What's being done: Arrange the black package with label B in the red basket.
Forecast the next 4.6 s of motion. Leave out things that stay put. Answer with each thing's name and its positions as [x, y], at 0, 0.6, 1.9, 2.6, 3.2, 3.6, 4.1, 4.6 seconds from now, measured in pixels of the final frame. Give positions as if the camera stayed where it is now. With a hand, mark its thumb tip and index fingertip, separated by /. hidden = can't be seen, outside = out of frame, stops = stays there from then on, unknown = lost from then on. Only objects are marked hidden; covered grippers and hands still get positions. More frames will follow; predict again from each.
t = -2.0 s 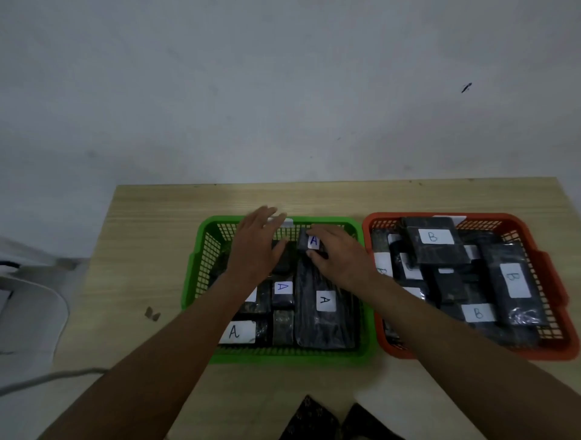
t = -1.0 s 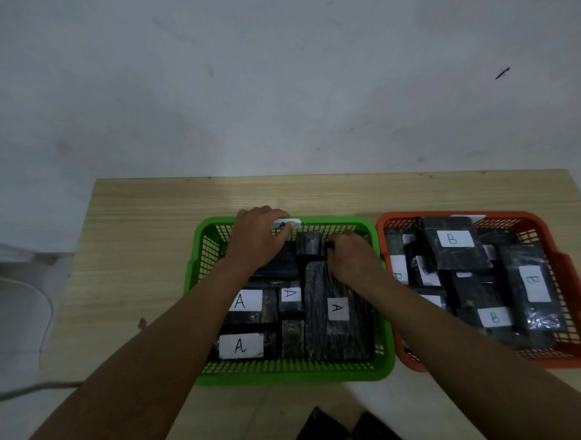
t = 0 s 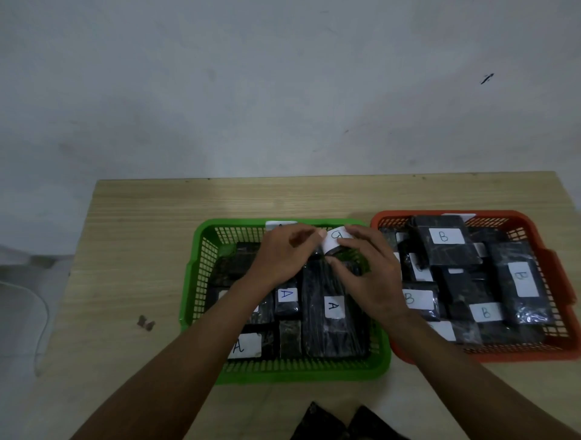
small black package labeled B: [338, 240] [359, 242] [392, 255] [399, 271] stops
small black package labeled A: [307, 244] [307, 244] [307, 244] [305, 242] [324, 245] stops
left hand: [321, 231]/[321, 231] [345, 254]/[345, 252] [364, 280]/[352, 266] [296, 226]/[294, 218] [295, 223]/[293, 217] [257, 227]/[256, 212] [210, 228]/[208, 215] [206, 230]/[207, 217]
right hand: [333, 256]/[342, 237] [372, 241]/[372, 227] [397, 252]/[390, 244] [303, 242]/[318, 247] [306, 251]/[332, 243] [282, 270]/[286, 257] [275, 270]/[254, 251] [264, 261]/[262, 235]

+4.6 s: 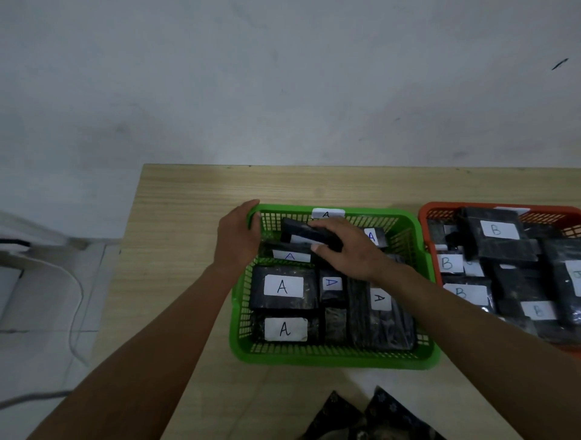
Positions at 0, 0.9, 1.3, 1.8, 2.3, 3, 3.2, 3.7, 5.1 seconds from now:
flat black package with blue A label: [309, 235] [299, 240] [298, 241] [297, 242] [293, 242] hidden hidden hidden hidden
wide black package labeled A: [290, 254] [300, 255] [291, 276] [293, 276] [291, 276] [291, 243] [288, 248] [285, 254] [287, 256]
narrow black package labeled A: [286, 328] [286, 328] [286, 328] [286, 328] [286, 328] [286, 328] [286, 328] [286, 328] [284, 341]
left hand: [255, 214]/[255, 202] [256, 213]/[256, 202] [258, 214]/[257, 202] [256, 211]/[256, 200] [256, 210]/[252, 201] [254, 210]/[250, 204] [254, 211]/[249, 204] [242, 225]/[232, 214] [235, 258]/[232, 247]
right hand: [313, 246]/[310, 221] [331, 248]/[322, 235] [316, 260]/[307, 254] [321, 237]/[313, 223] [294, 268]/[312, 244] [313, 233]/[304, 222] [308, 235]/[299, 223] [298, 265]/[296, 242] [289, 349]/[286, 321]

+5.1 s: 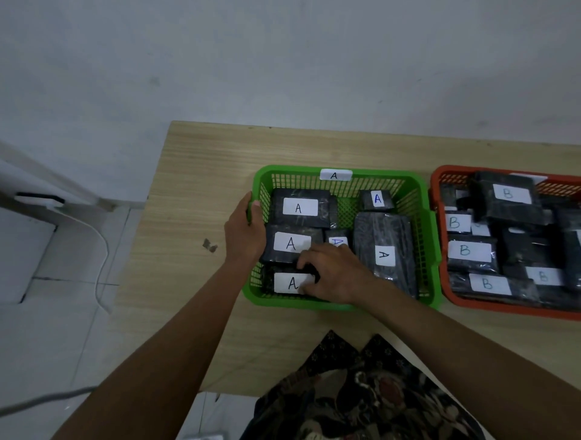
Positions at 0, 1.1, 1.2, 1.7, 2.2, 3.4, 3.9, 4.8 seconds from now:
narrow black package labeled A: [294, 282] [318, 225] [308, 242] [294, 281] stops
small black package labeled A: [343, 279] [343, 279] [343, 279] [343, 279] [343, 279] [344, 282] [343, 225] [344, 260]
left hand: [255, 201]/[252, 194] [255, 201]/[251, 193] [255, 201]/[252, 193] [255, 201]/[250, 193] [255, 202]/[255, 195] [258, 205]/[257, 197] [332, 219]/[344, 231] [309, 245]/[295, 215]
right hand: [298, 286]/[297, 264] [330, 219]/[322, 216] [323, 235]/[315, 228] [301, 274]/[297, 262] [348, 236]/[344, 234] [338, 271]/[345, 256] [357, 236]/[362, 200] [344, 283]/[343, 244]

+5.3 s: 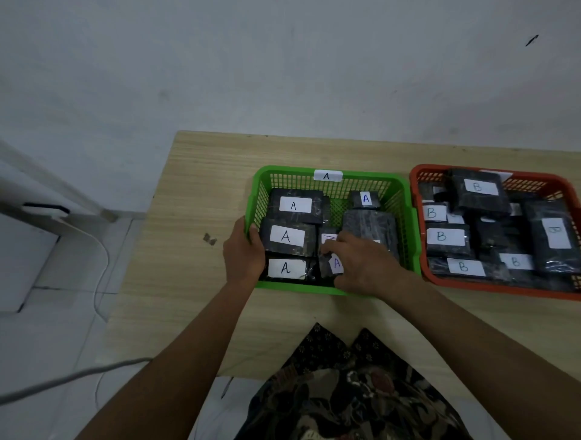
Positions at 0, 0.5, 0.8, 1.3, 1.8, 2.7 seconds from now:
small black package labeled A: [332, 265] [327, 269] [328, 266] [331, 270] [330, 271] [327, 277]
right hand: [336, 276]/[321, 247] [331, 275]/[311, 263] [328, 281]/[314, 247] [329, 271]/[320, 247] [328, 272]/[321, 247] [275, 243]/[275, 216]

